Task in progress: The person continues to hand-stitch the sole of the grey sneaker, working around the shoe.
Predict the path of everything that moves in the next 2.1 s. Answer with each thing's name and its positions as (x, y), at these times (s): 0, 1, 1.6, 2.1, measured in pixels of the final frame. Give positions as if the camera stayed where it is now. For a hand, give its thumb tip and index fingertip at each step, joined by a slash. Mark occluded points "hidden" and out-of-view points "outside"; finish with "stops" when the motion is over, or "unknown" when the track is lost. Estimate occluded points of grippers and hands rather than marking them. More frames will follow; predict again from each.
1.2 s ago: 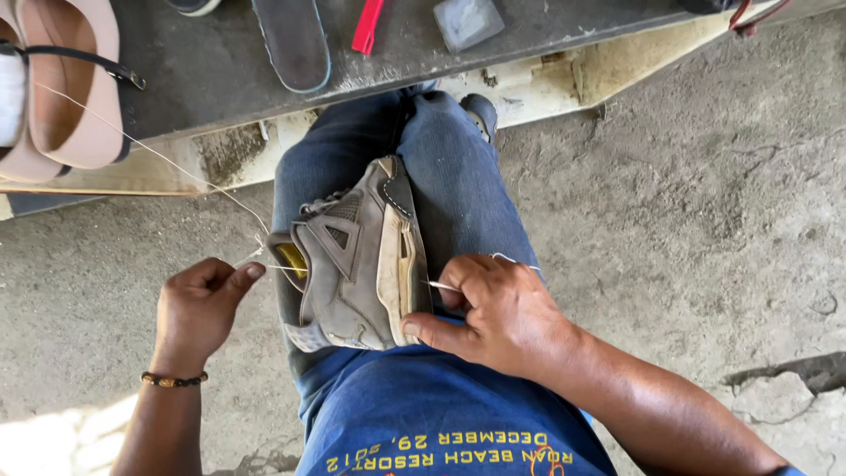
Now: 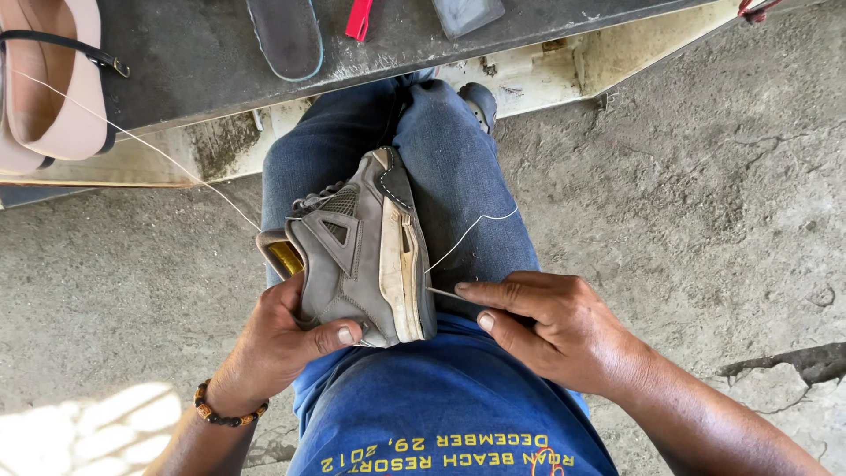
grey sneaker: (360, 258) (366, 254) (379, 244) (379, 249)
stitching awl with dark handle: (465, 304) hidden (502, 244) hidden
white stitching thread: (238, 212) (239, 260) (264, 280) (246, 256)
left hand: (358, 340)/(355, 303) (390, 351)/(392, 317) (257, 301)/(264, 295) (385, 276)/(402, 282)
right hand: (487, 325)/(460, 294) (444, 321)/(470, 335) (487, 265)/(486, 247) (465, 298)/(462, 274)

